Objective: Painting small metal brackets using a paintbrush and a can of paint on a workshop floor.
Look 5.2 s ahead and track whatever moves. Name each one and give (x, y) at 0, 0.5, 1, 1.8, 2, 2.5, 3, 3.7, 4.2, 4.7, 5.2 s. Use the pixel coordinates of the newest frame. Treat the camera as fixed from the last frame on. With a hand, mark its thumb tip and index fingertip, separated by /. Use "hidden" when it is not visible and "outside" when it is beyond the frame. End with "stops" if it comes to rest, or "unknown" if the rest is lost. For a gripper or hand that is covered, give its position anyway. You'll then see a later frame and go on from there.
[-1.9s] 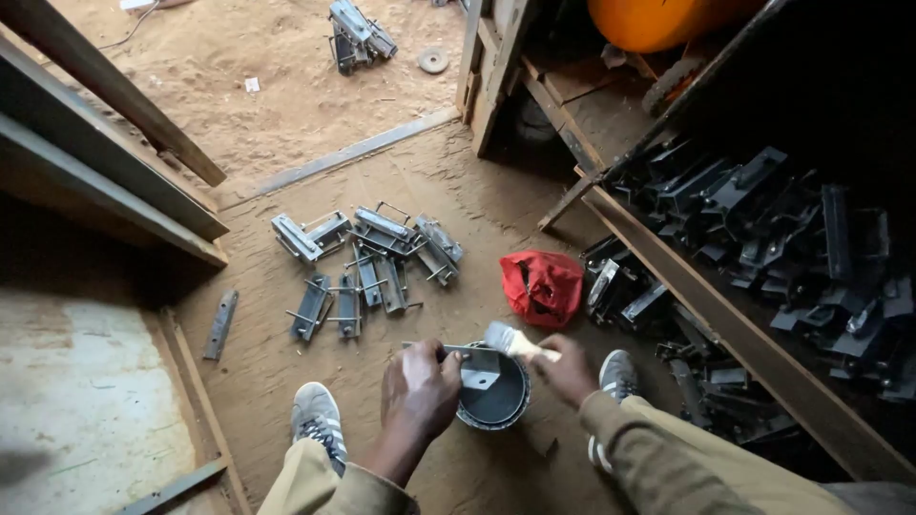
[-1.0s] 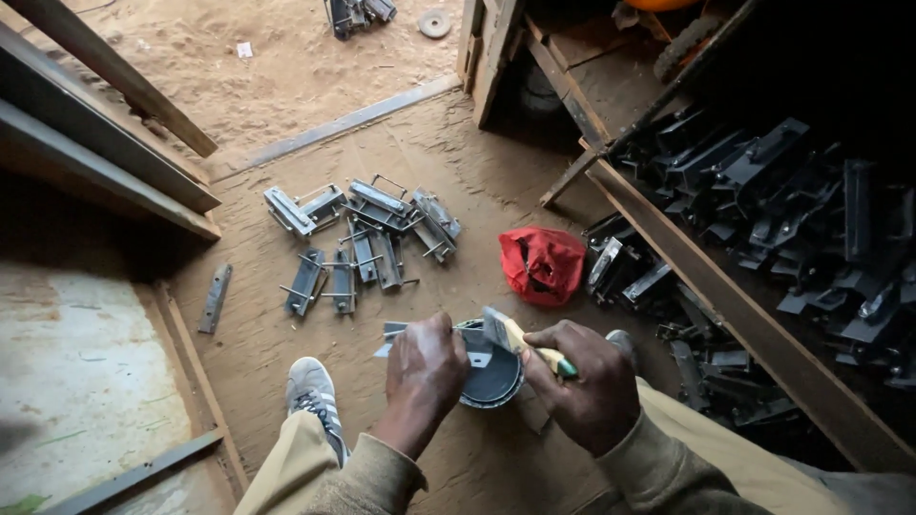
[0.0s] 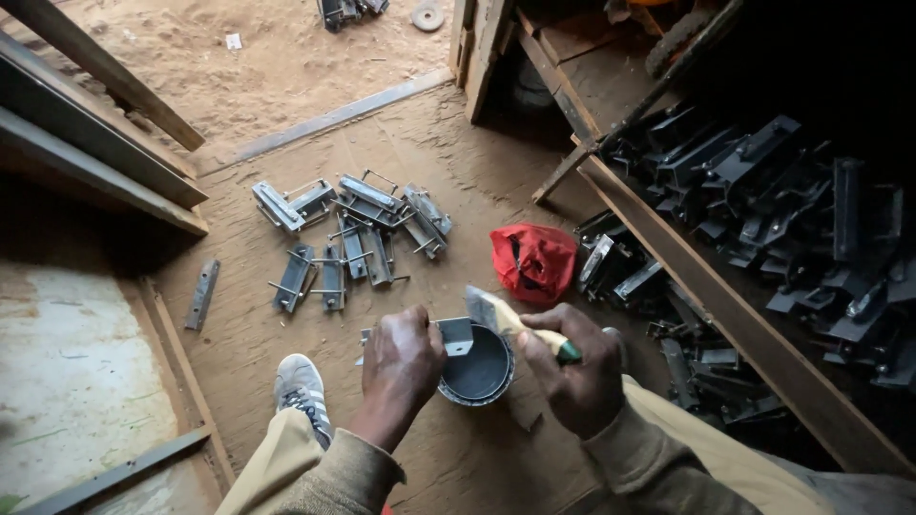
wooden-handled paintbrush with green tip: (515, 323) (505, 332) (509, 334) (506, 321) (493, 317) (529, 309) (523, 338) (497, 356) (494, 354) (489, 353) (524, 346)
grey metal angle bracket: (424, 339) (414, 337) (419, 339) (429, 330) (438, 334) (458, 351) (439, 344) (433, 337) (405, 345) (407, 345) (426, 362)
left hand: (429, 328)/(428, 341) (425, 323)/(422, 336) (431, 325)/(426, 339) (440, 326)/(432, 337) (447, 322)/(432, 333) (443, 347)/(440, 359) (417, 335)/(424, 340) (399, 333)/(407, 337) (370, 339)/(377, 341) (380, 343)/(379, 348) (407, 363)/(409, 359)
right hand: (526, 336)/(525, 327) (512, 346)/(512, 333) (511, 341)/(514, 334) (502, 313)/(508, 311) (496, 317)/(494, 316) (533, 313)/(530, 309) (539, 347)/(533, 333) (502, 359)/(501, 352) (498, 360)/(497, 353) (495, 367)/(493, 356) (535, 327)/(544, 343)

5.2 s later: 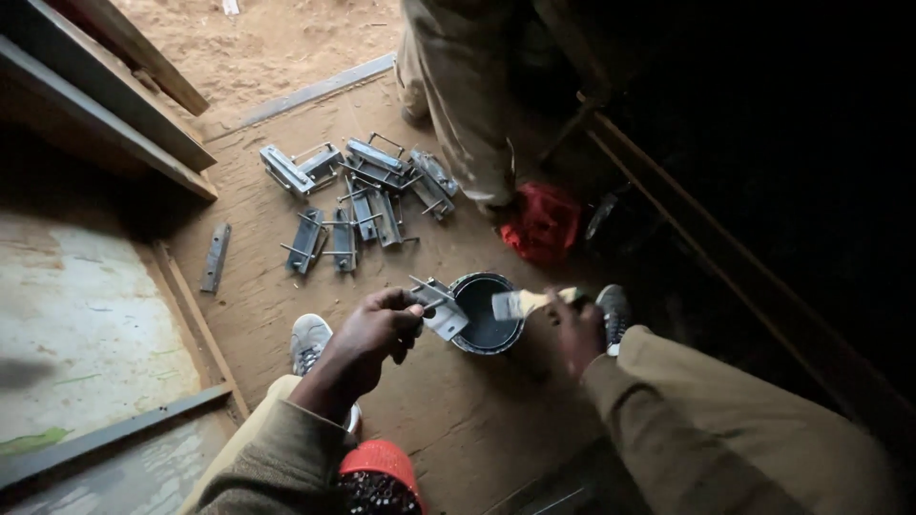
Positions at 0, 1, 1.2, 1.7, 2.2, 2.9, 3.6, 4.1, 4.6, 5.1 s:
wooden-handled paintbrush with green tip: (532, 302) (542, 316) (534, 325) (540, 328) (538, 319) (537, 323) (535, 338) (528, 346) (532, 309) (525, 317)
grey metal angle bracket: (441, 309) (443, 341) (446, 340) (446, 326) (447, 326) (460, 334) (441, 333) (430, 327) (430, 329) (434, 336)
left hand: (423, 309)/(425, 307) (420, 336)/(433, 333) (424, 330)/(434, 329) (422, 328)/(435, 326) (424, 328)/(435, 332) (434, 334)/(442, 339) (416, 336)/(431, 336) (409, 331)/(422, 336) (411, 331)/(422, 331) (410, 340)/(420, 340)
right hand: (544, 282)/(552, 300) (579, 318)/(564, 311) (561, 332)/(549, 321) (574, 335)/(557, 325) (569, 322)/(558, 311) (571, 305)/(566, 315) (548, 334)/(548, 340) (539, 366)/(543, 363) (559, 318)/(554, 317) (553, 321)/(543, 322)

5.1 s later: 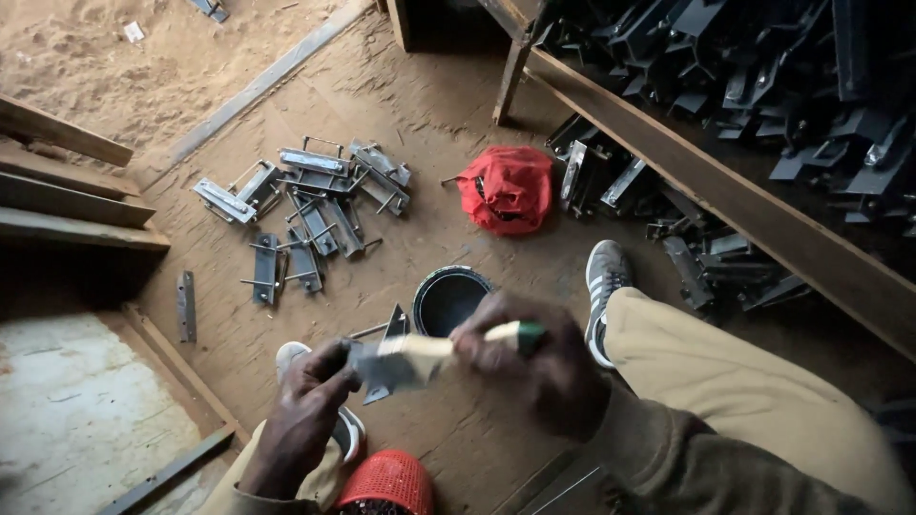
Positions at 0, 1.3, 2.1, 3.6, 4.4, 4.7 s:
wooden-handled paintbrush with green tip: (437, 351) (435, 330) (457, 310) (401, 325) (467, 221) (447, 249)
grey metal angle bracket: (386, 355) (391, 374) (366, 354) (321, 287) (314, 275) (321, 284)
left hand: (358, 367)/(372, 362) (368, 369)/(387, 366) (334, 362)/(354, 360) (290, 316)/(305, 306) (279, 292)/(293, 282) (293, 295)/(305, 284)
right hand: (470, 350)/(463, 349) (461, 316)/(460, 325) (497, 282)/(485, 298) (464, 315)/(438, 320) (488, 246)/(482, 223) (469, 293)/(446, 254)

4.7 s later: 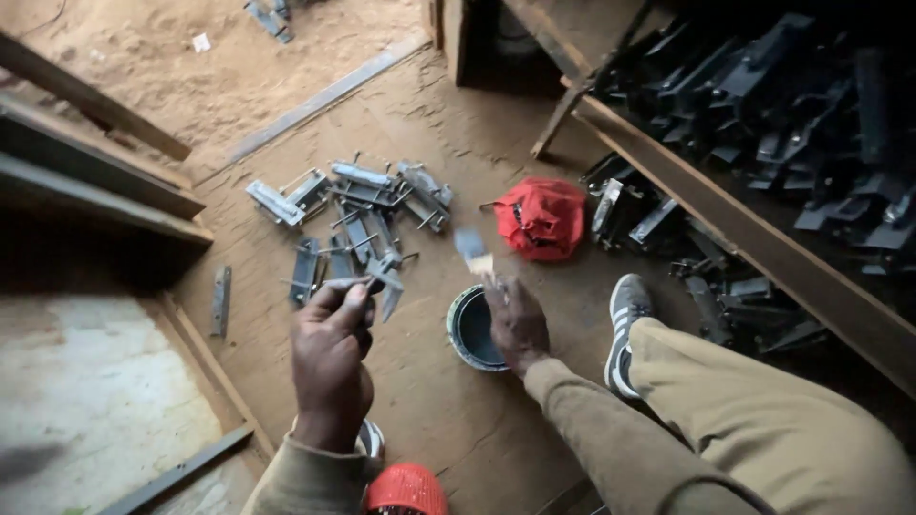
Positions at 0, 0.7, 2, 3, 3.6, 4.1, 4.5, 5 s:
wooden-handled paintbrush with green tip: (482, 267) (474, 299) (433, 305) (488, 252) (506, 299) (483, 291) stops
grey metal angle bracket: (382, 282) (378, 292) (354, 260) (387, 268) (411, 307) (381, 309) (387, 313) (399, 311)
flat metal plate with two bolts: hidden (540, 369) (540, 369) (540, 369) (536, 382) (533, 390) (532, 395) (508, 354)
left hand: (357, 289)/(369, 281) (358, 290)/(369, 286) (323, 284)/(334, 278) (374, 269)/(379, 269) (397, 312)/(387, 319) (374, 309)/(366, 325) (377, 305)/(369, 334) (391, 301)/(386, 323)
right hand: (499, 311)/(482, 272) (551, 266)/(545, 260) (487, 304)/(467, 304) (514, 277)/(511, 275) (531, 329)/(548, 332) (547, 401)/(547, 393) (531, 423)/(529, 405) (512, 361)/(505, 347)

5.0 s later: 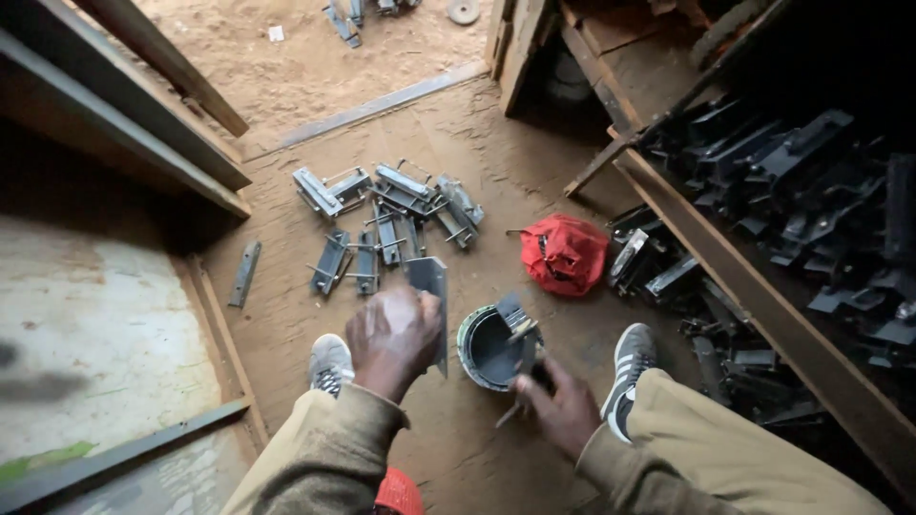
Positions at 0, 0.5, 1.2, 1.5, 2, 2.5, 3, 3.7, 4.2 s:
grey metal angle bracket: (428, 312) (460, 311) (470, 311) (471, 312) (470, 312) (466, 308) (471, 312) (473, 311) (465, 315)
flat metal plate with two bolts: (524, 375) (509, 321) (515, 317) (517, 316) (519, 313) (517, 317) (511, 320) (505, 318) (497, 313)
left hand: (423, 300)/(412, 321) (453, 286)/(441, 322) stops
right hand: (524, 384)/(518, 368) (502, 333)/(506, 324) (506, 328)/(510, 325) (507, 329)/(510, 326) (507, 330)/(511, 325) (500, 334)/(508, 328) (496, 338)/(508, 324) (492, 339)/(499, 322) (493, 331)/(500, 319)

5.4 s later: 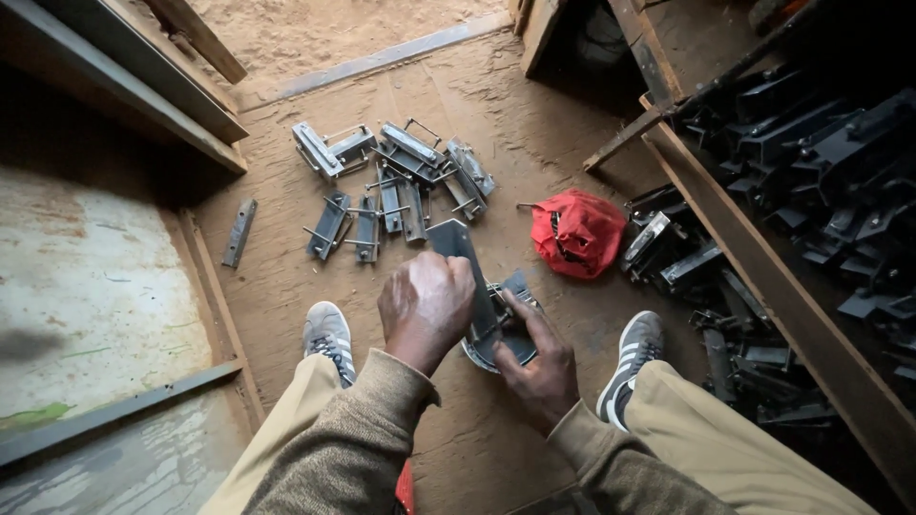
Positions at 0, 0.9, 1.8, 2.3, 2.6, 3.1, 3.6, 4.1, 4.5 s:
grey metal angle bracket: (461, 282) (492, 298) (471, 293) (474, 294) (486, 298) (488, 288) (482, 287) (483, 279) (486, 275)
flat metal plate with two bolts: (499, 312) (498, 327) (513, 302) (518, 300) (528, 301) (526, 294) (521, 293) (503, 297) (502, 285)
left hand: (452, 267)/(445, 292) (479, 284)/(459, 313) (462, 274)/(450, 306) (467, 278)/(458, 308) (478, 281)/(463, 314) (475, 267)/(464, 302) (474, 258)/(461, 295) stops
right hand: (499, 350)/(506, 292) (499, 327)/(485, 335) (505, 330)/(503, 293) (521, 295)/(513, 289) (527, 282)/(521, 254) (527, 270)/(516, 259) (524, 270)/(510, 263) (523, 280)/(530, 254) (523, 264)/(511, 275)

